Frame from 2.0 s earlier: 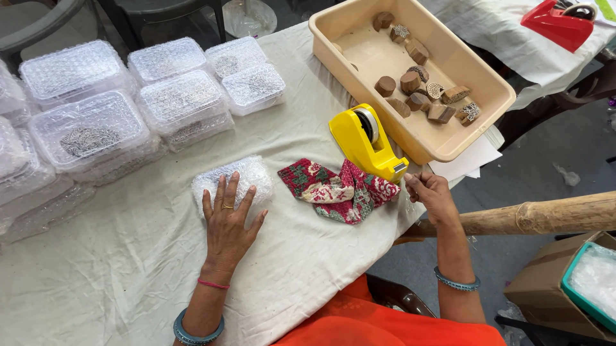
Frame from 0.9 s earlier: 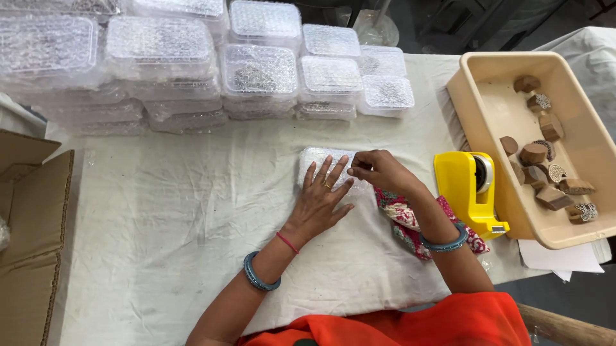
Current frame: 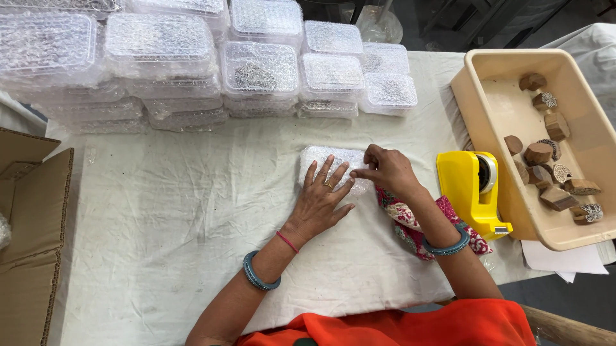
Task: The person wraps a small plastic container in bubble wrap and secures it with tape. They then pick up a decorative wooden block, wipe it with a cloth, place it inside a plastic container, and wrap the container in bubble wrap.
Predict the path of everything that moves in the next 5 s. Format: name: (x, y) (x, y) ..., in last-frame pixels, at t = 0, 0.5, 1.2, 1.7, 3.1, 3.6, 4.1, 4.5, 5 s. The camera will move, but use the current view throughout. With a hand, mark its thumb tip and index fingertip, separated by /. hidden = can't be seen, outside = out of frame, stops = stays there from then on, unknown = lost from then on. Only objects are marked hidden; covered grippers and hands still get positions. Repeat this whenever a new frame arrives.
small bubble-wrapped plastic container: (334, 169) (335, 171) (334, 168) (334, 166) (327, 171) (333, 174) (437, 87) (441, 59) (427, 60)
left hand: (353, 206)/(353, 179) (350, 206)/(348, 183) (311, 161)/(299, 150) (310, 180)/(310, 171) (297, 145)/(307, 137) (307, 151)/(309, 140) (314, 151)/(315, 141) (317, 155)/(316, 142) (318, 158)/(317, 143)
right hand: (353, 175)/(369, 166) (361, 171)/(370, 160) (360, 169)/(365, 157) (368, 201)/(363, 170) (341, 199)/(337, 142) (349, 198)/(343, 145) (436, 116)/(462, 72) (423, 73)/(456, 63) (423, 62)/(437, 65)

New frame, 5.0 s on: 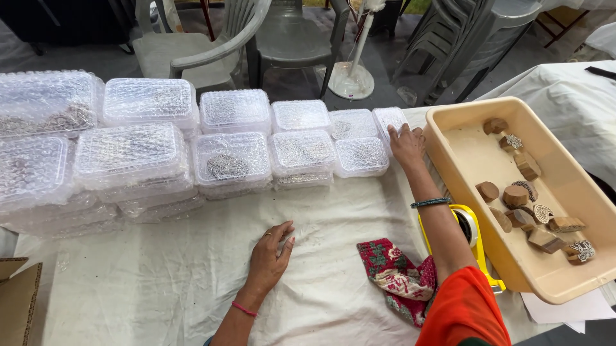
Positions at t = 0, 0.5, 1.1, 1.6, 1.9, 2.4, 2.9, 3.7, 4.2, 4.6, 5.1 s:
red floral cloth: (400, 280) (400, 280) (400, 280) (400, 280) (400, 280) (400, 280) (400, 280) (400, 280) (411, 282) (378, 277) (317, 264)
oblong carved wooden block: (526, 165) (526, 165) (526, 165) (526, 165) (526, 165) (526, 165) (528, 159) (422, 206) (306, 279) (290, 267) (289, 276)
left hand: (293, 238)/(292, 222) (293, 240)/(292, 224) (292, 238)/(291, 222) (287, 241)/(288, 227) (287, 246)/(289, 231) (278, 250)/(281, 237) (263, 250)/(265, 240) (310, 241)/(310, 227) (293, 253)/(310, 249) (279, 244)/(297, 247) (277, 249)/(290, 241)
right hand: (388, 128)/(402, 127) (391, 146)/(408, 127) (416, 150)/(419, 142) (539, 283)/(538, 281) (597, 269)/(596, 267) (475, 222)/(468, 201) (537, 169)/(544, 159) (435, 207)/(438, 203) (382, 304)/(378, 263) (378, 271)/(371, 257) (295, 271)/(292, 255)

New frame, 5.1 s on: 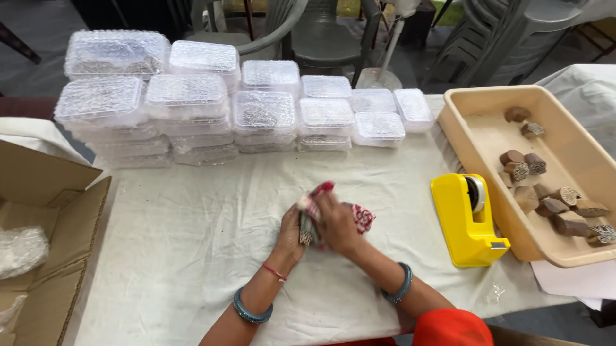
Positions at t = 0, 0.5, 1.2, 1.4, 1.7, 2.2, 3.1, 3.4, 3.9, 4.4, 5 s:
red floral cloth: (332, 213) (323, 213) (333, 220) (347, 213) (340, 212) (347, 206) (336, 227) (338, 236) (344, 223) (367, 202) (334, 221)
oblong carved wooden block: (306, 227) (310, 220) (315, 209) (317, 206) (308, 200) (318, 203) (315, 227) (315, 224) (328, 204) (327, 209) (311, 213)
left hand: (298, 201)/(309, 197) (294, 203)/(305, 202) (300, 205)/(305, 199) (310, 209)/(305, 200) (312, 209)/(305, 197) (325, 218)/(316, 193) (323, 228)/(296, 181) (322, 234)/(291, 176) (330, 220)/(324, 205) (326, 220)/(323, 202) (304, 204)/(315, 197)
right hand: (312, 216)/(310, 200) (309, 226)/(308, 211) (314, 222)/(318, 204) (339, 202)/(344, 194) (338, 202)/(335, 187) (350, 196)/(346, 185) (333, 210)/(327, 201) (324, 219)/(308, 206) (346, 194)/(340, 190) (382, 174)/(368, 173) (313, 224)/(322, 207)

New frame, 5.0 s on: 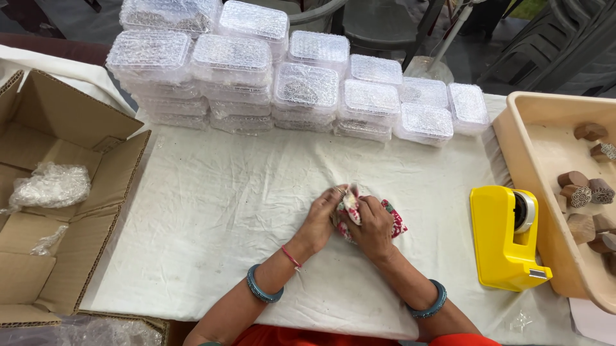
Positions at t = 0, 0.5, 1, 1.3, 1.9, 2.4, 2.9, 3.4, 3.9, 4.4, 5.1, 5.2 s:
red floral cloth: (364, 214) (364, 216) (363, 212) (366, 221) (365, 213) (357, 225) (364, 212) (384, 208) (367, 207) (369, 215) (370, 223) (370, 222)
oblong carved wooden block: (342, 202) (331, 208) (333, 209) (339, 218) (345, 203) (326, 191) (336, 192) (351, 193) (339, 203) (352, 192) (333, 187) (335, 188)
left hand: (336, 192)/(348, 186) (324, 188)/(341, 184) (330, 187)/(342, 182) (347, 202)/(334, 178) (337, 193)/(350, 190) (315, 180)/(328, 181) (339, 194)/(336, 184) (350, 204)/(340, 188) (343, 208)/(341, 189) (346, 201)/(349, 194) (332, 192)/(322, 169) (335, 194)/(325, 169)
right hand: (342, 214)/(354, 199) (347, 211)/(350, 195) (353, 212)/(354, 198) (351, 209)/(348, 197) (359, 202)/(359, 198) (342, 233)/(334, 216) (343, 208)/(358, 183) (369, 196)/(379, 188) (357, 212)/(353, 194) (363, 200)/(364, 176) (350, 207)/(362, 203) (348, 206)/(357, 193)

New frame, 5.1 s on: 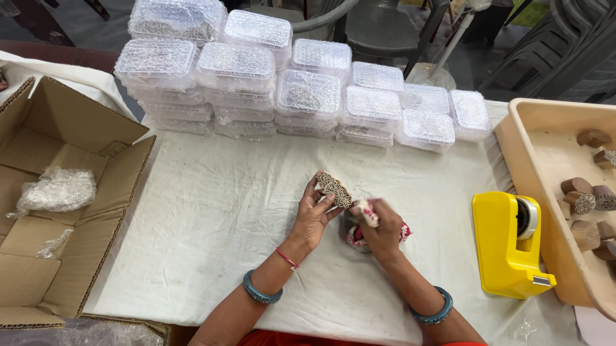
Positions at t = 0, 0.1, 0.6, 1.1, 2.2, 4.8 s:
red floral cloth: (370, 226) (370, 225) (366, 227) (359, 238) (400, 236) (319, 241)
oblong carved wooden block: (333, 189) (335, 190) (349, 202) (337, 196) (344, 204) hidden
left hand: (332, 195)/(322, 171) (335, 197)/(325, 172) (342, 200)/(353, 193) (323, 190)/(341, 199) (341, 217)/(339, 195) outside
right hand: (350, 210)/(361, 205) (348, 209)/(356, 196) (360, 204)/(364, 188) (336, 240)/(332, 226) (392, 230)/(406, 194) unknown

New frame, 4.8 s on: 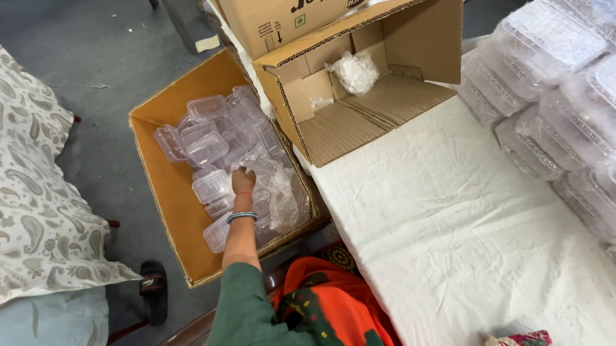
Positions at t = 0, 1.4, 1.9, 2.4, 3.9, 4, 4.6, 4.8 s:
red floral cloth: (520, 339) (520, 339) outside outside outside outside outside (593, 341)
clear hinged plastic container: (216, 185) hidden (546, 312) outside outside outside outside outside

